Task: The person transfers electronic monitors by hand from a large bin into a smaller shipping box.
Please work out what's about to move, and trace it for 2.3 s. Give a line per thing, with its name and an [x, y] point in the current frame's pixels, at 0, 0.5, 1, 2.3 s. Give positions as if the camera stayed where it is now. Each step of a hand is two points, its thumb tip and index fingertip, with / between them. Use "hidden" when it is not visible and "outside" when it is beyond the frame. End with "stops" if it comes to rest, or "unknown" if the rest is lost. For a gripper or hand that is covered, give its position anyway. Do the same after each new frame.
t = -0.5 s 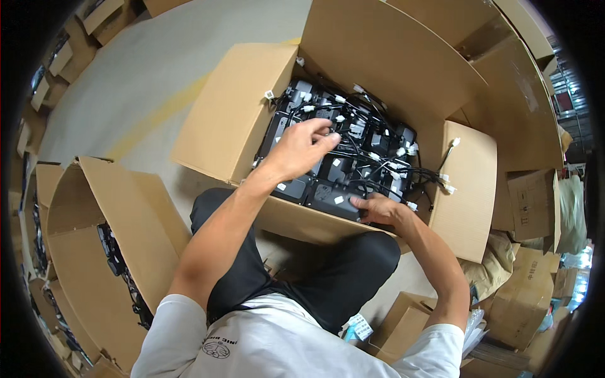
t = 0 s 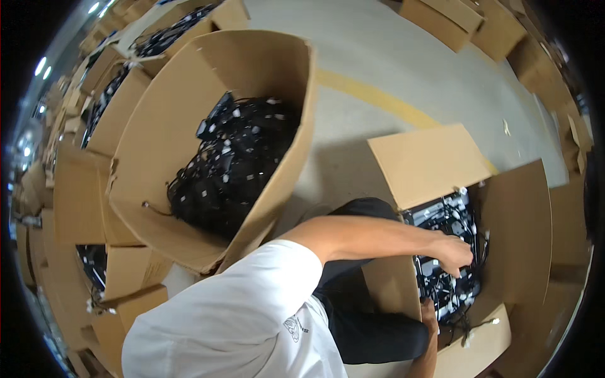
black flat monitor: hidden hidden [240, 192] [293, 136]
left hand: [447, 261]/[446, 252] [248, 134]/[237, 139] [239, 184]/[233, 184] [269, 111]/[293, 121]
right hand: [410, 293]/[409, 288] [423, 290]/[424, 295] [417, 296]/[418, 297] [312, 164]/[320, 142]

